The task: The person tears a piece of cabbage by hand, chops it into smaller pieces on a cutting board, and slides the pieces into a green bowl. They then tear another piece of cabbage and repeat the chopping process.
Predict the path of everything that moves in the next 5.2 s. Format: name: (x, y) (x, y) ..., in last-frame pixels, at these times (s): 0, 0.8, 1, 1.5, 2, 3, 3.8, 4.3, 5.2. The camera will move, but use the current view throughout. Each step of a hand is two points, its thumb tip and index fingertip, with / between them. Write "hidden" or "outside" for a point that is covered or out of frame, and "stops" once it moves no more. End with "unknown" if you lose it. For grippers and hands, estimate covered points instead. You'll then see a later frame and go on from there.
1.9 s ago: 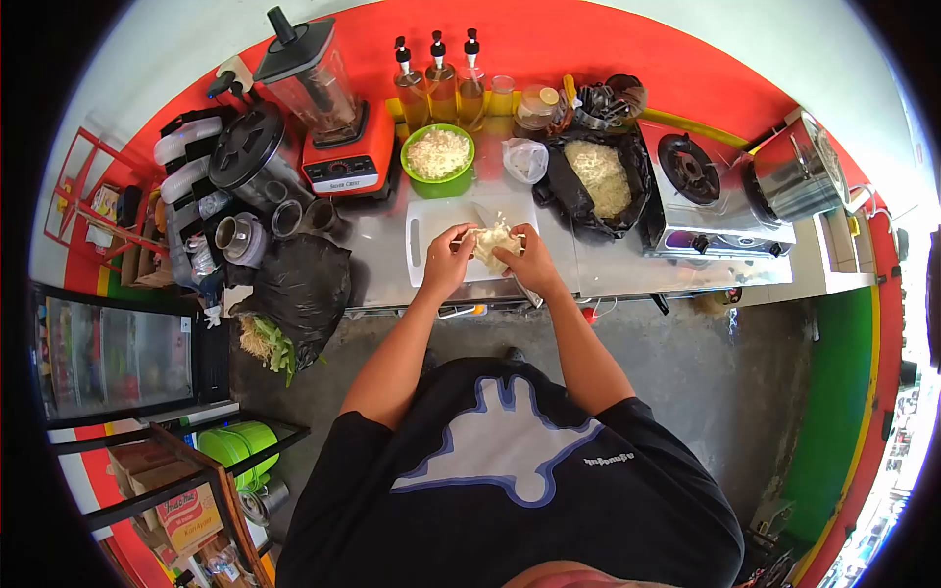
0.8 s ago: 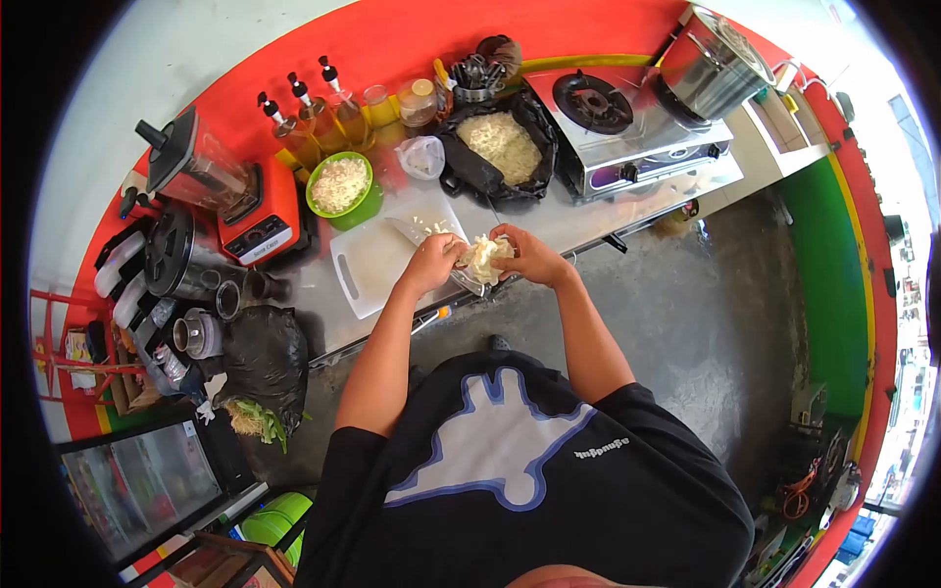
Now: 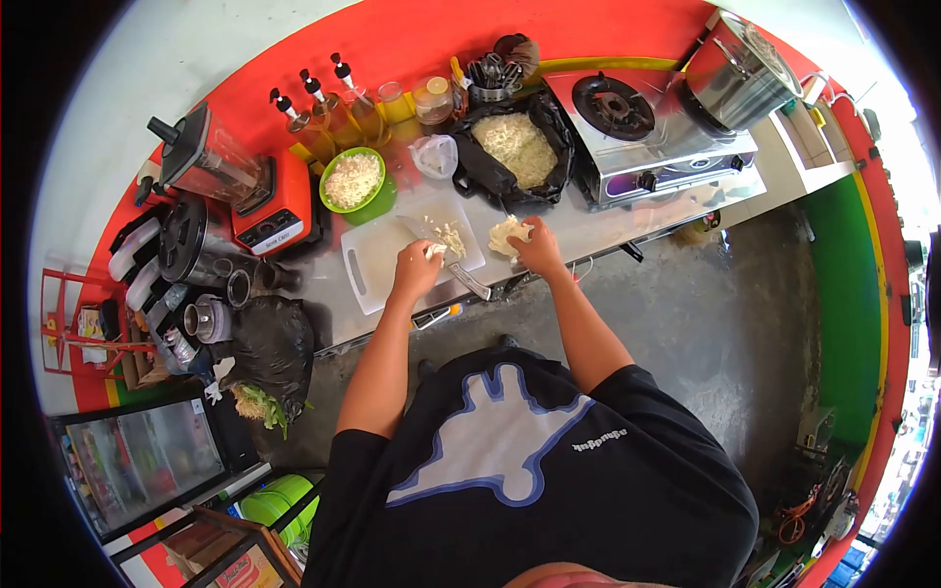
small cabbage piece: (435, 251) (398, 267) (408, 274) stops
kitchen knife: (438, 251) (434, 246) (433, 247) (427, 247) (406, 259) (411, 262) (405, 260) stops
left hand: (439, 247)/(434, 243) (401, 270)/(397, 260) (410, 277)/(408, 266) stops
right hand: (507, 236)/(524, 221) (455, 282)/(465, 265) (456, 278)/(463, 264) (455, 278)/(465, 270) (428, 290)/(441, 281) (445, 292)/(453, 286) (441, 294)/(443, 286) (438, 292)/(440, 282) (436, 291)/(437, 281)

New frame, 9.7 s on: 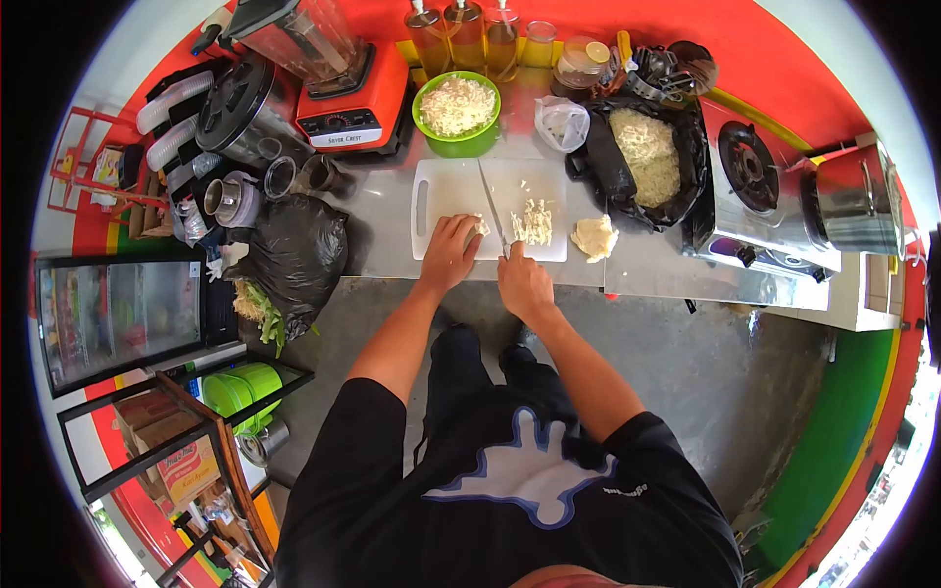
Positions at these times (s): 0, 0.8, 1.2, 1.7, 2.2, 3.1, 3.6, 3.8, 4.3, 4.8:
kitchen knife: (493, 203) (483, 207) (479, 208) (477, 206) (494, 208) (497, 223) (495, 220) (496, 222) (489, 211) (488, 207)
left hand: (479, 234)/(479, 219) (477, 235)/(477, 229) (475, 236)/(475, 230) (477, 233)/(472, 220) (478, 239)/(478, 222) (494, 234)/(494, 232) stops

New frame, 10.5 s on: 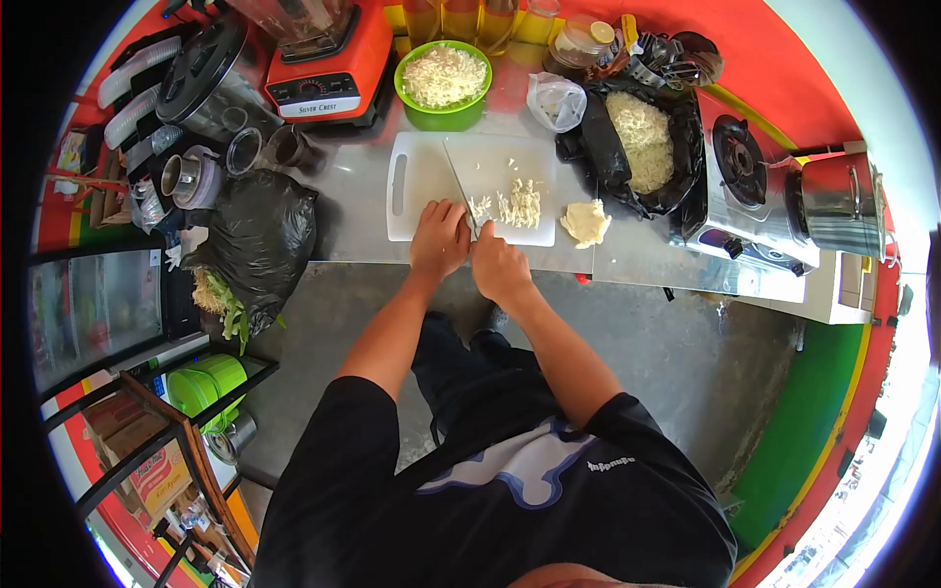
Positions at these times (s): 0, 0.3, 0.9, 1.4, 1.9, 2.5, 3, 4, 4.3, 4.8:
kitchen knife: (460, 187) (465, 197) (460, 185) (459, 188) (459, 189) (459, 197) (456, 195) (569, 192) (578, 194) (504, 116)
white cutting board: (470, 188) (470, 188) (470, 188) (470, 188) (470, 188) (470, 188) (470, 188) (472, 195) (471, 204) (418, 168)
pile of chopped cabbage: (519, 204) (519, 204) (519, 204) (519, 204) (519, 204) (519, 204) (519, 204) (530, 205) (533, 207) (478, 143)
left hand: (461, 219)/(462, 213) (461, 218)/(462, 212) (460, 215)/(459, 215) (459, 216)/(458, 215) (455, 215)/(454, 216) (455, 213)/(452, 213) (455, 212)/(453, 211) (406, 204)/(403, 208) (412, 222)/(424, 217) (353, 231)/(363, 199)
right hand: (482, 250)/(492, 238) (486, 261)/(496, 246) (484, 245)/(492, 234) (479, 241)/(492, 236) (473, 244)/(490, 239) (478, 260)/(492, 250) (468, 254)/(485, 248) (551, 243)/(558, 248) (559, 249)/(566, 252) (543, 183)/(552, 187)

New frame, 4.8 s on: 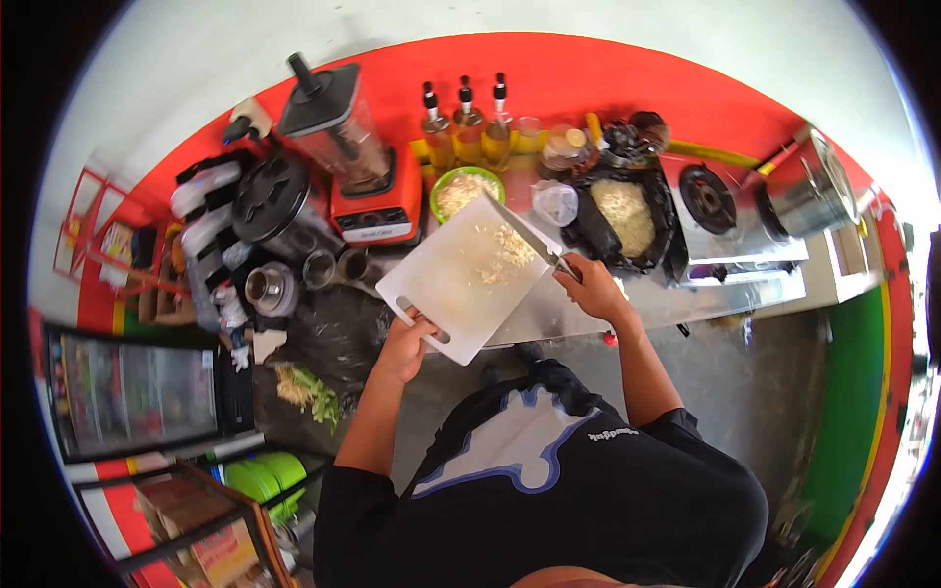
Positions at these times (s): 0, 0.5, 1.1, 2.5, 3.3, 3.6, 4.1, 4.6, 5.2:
kitchen knife: (523, 231) (469, 271) (476, 218) (476, 205) (481, 196) (478, 199) (515, 233) (563, 282) (570, 272)
white cutting board: (470, 275) (446, 261) (460, 251) (475, 262) (452, 276) (441, 284) (471, 295) (508, 307) (517, 295)
pile of chopped cabbage: (509, 251) (472, 215) (469, 206) hidden hidden hidden hidden hidden hidden
left hand: (434, 324)/(437, 302) (443, 312)/(430, 289) (468, 301)/(451, 280) (474, 299)/(460, 277) (432, 324)/(427, 296) (413, 333)/(413, 303) (431, 329)/(441, 304) (466, 318)/(481, 309) (480, 288)/(475, 274)
right hand: (558, 272)/(564, 272) (533, 259)/(531, 260) (526, 202)/(524, 201) (510, 206)/(511, 202) (512, 203)/(517, 208) (510, 210)/(519, 212) (547, 265)/(554, 264) (570, 321)/(581, 313) (579, 308)/(591, 303)

